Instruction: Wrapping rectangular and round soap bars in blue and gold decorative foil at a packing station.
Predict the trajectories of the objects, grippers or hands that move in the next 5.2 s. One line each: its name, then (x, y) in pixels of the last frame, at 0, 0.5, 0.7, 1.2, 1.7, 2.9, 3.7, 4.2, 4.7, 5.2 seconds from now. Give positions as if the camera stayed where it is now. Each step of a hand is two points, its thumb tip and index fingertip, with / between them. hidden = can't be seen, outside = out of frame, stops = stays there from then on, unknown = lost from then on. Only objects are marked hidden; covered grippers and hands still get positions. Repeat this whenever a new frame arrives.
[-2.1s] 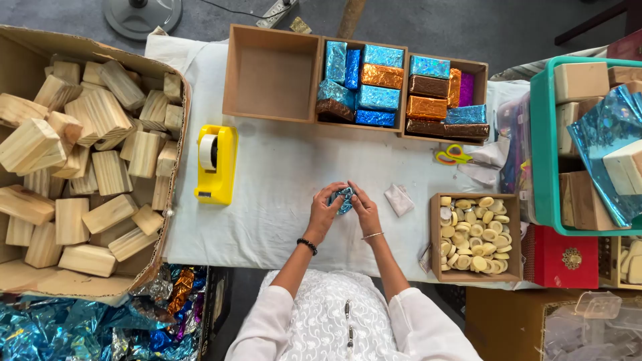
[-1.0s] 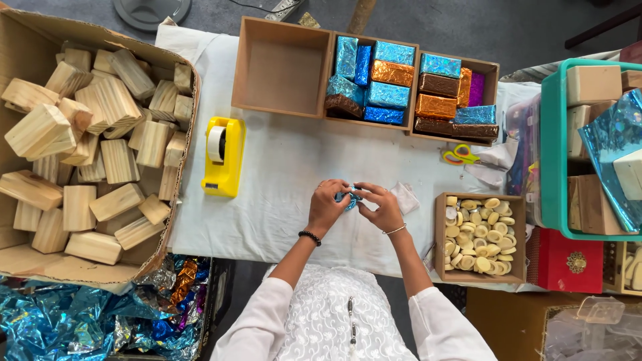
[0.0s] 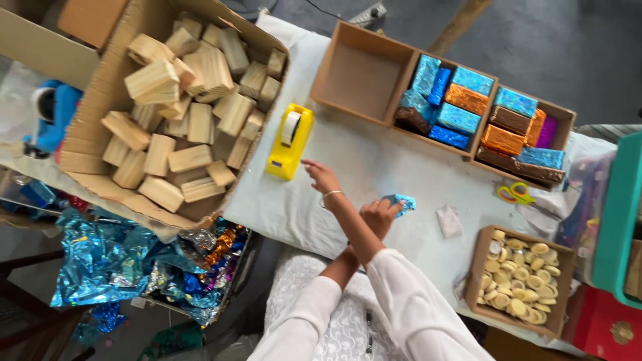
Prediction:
blue foil-wrapped rectangular bar: (400, 205) (399, 199) (400, 200) (402, 202) (403, 207) (406, 212) (387, 191) (393, 189) (400, 199) (408, 196)
left hand: (397, 207)/(397, 206) (385, 212)/(406, 197) (386, 216)/(407, 200) (386, 220)/(411, 202) (386, 219)/(408, 205) (386, 223)/(411, 209) (375, 198)/(353, 199) (386, 178)/(380, 183) (393, 192)/(391, 175) (381, 202)/(399, 171)
right hand: (308, 164)/(302, 160) (288, 154)/(290, 154) (281, 161)/(292, 159) (284, 167)/(301, 168) (330, 183)/(336, 174) (413, 210)/(443, 212) (445, 231)/(425, 225) (391, 219)/(404, 196) (395, 203)/(408, 190) (407, 204)/(429, 183)

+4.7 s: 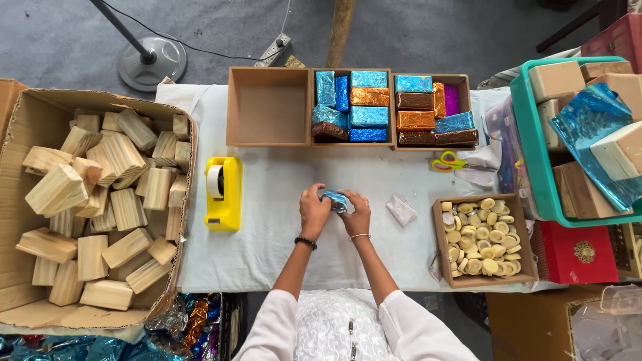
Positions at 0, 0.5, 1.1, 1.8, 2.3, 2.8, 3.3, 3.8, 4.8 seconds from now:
blue foil-wrapped rectangular bar: (336, 202) (338, 197) (338, 196) (335, 189) (331, 189) (327, 190) (326, 187) (326, 195) (324, 192)
left hand: (327, 198)/(320, 183) (323, 211)/(326, 176) (336, 206)/(337, 185) (333, 189)/(335, 183) (327, 213)/(333, 196) (322, 219)/(328, 191) (328, 211)/(329, 189) (325, 172)/(323, 153) (319, 188)/(321, 181)
right hand: (333, 207)/(339, 190) (341, 204)/(350, 179) (358, 209)/(347, 172) (333, 193)/(336, 180) (333, 188)/(333, 180) (354, 181)/(331, 177) (336, 187)/(329, 178) (327, 196)/(328, 185) (327, 194)/(329, 185)

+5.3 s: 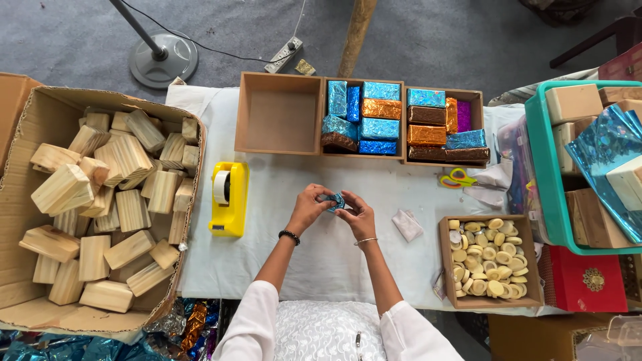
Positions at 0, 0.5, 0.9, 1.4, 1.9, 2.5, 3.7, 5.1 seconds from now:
left hand: (334, 204)/(333, 195) (327, 208)/(328, 205) (330, 215)/(326, 206) (330, 211)/(329, 206) (327, 209)/(324, 204) (326, 202)/(322, 195) (331, 202)/(328, 195) (333, 202)/(330, 195)
right hand: (337, 209)/(342, 193) (336, 210)/(334, 204) (339, 210)/(335, 204) (352, 223)/(351, 203) (347, 212)/(354, 204) (345, 215)/(348, 213) (344, 216)/(347, 215) outside

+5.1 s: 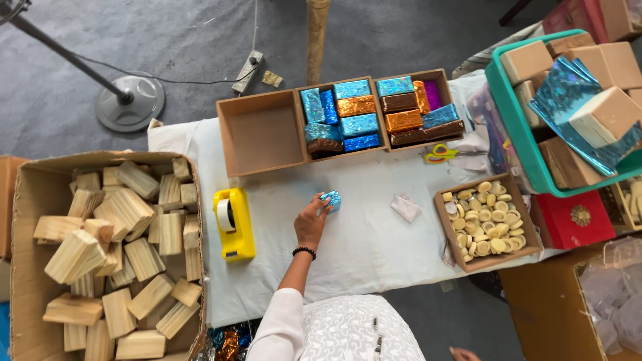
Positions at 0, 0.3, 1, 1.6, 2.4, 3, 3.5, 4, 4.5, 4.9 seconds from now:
blue foil-wrapped rectangular bar: (330, 201) (329, 199) (327, 200) (330, 209) (318, 209) (318, 209) (318, 209) (325, 211) (333, 214) (337, 212)
left hand: (331, 205)/(326, 200) (330, 204)/(326, 199) (329, 207)/(325, 201) (326, 217)/(324, 215) (323, 245)/(337, 225) (320, 246)/(315, 219) (324, 236)/(309, 215) (326, 225)/(317, 217) (334, 219)/(328, 215) (337, 217)/(328, 212)
right hand: (449, 344)/(452, 342) (472, 355)/(481, 345) (530, 299)/(495, 275) (328, 260)/(323, 255) (235, 238)/(233, 240) (235, 243)/(241, 242) (327, 221)/(326, 218) (344, 225)/(338, 224) (362, 216)/(358, 219) (354, 213)/(351, 213)

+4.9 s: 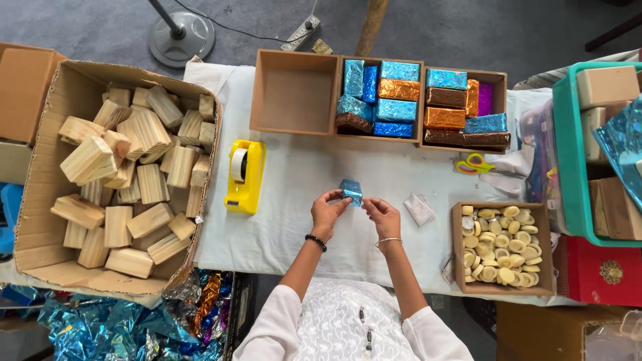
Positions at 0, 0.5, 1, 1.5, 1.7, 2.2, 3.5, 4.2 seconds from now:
blue foil-wrapped rectangular bar: (351, 193) (347, 189) (346, 189) (342, 187) (343, 187) (343, 190) (353, 148) (313, 89)
left hand: (349, 199)/(342, 193) (345, 197)/(341, 189) (343, 197)/(340, 188) (341, 194)/(338, 187) (344, 195)/(340, 187) (342, 191)/(339, 184) (333, 165)/(324, 154) (287, 87)/(280, 72)
right hand: (368, 200)/(365, 199) (348, 197)/(374, 180) (349, 195)/(363, 182) (346, 190)/(356, 180) (346, 191)/(358, 181) (347, 192)/(356, 185) (380, 233)/(380, 221) (379, 244)/(376, 233)

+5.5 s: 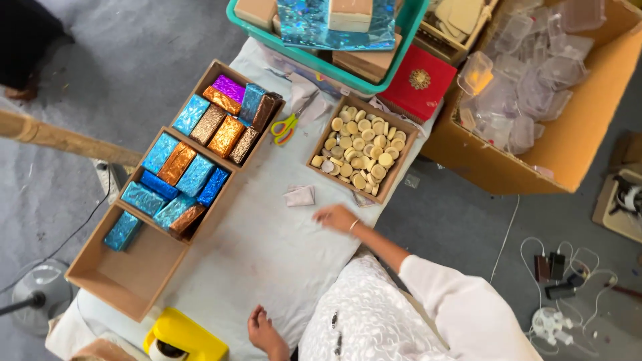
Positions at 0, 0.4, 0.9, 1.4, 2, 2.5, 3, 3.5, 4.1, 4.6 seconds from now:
left hand: (261, 311)/(259, 305) (264, 313)/(262, 307) (279, 286)/(278, 282) (282, 279)/(281, 277) (283, 278)/(281, 275) (280, 277)/(278, 274) (279, 275)/(280, 273) (281, 275)/(281, 273) (277, 274)/(278, 270) (278, 271)/(277, 268)
right hand: (323, 223)/(313, 218) (378, 122)/(390, 120) (386, 117)/(383, 107) (364, 141)/(360, 129) (379, 122)/(378, 106) (349, 137)/(343, 130) (405, 82)/(396, 87) (360, 138)/(359, 139) (371, 150)/(369, 146) (402, 137)/(415, 124)

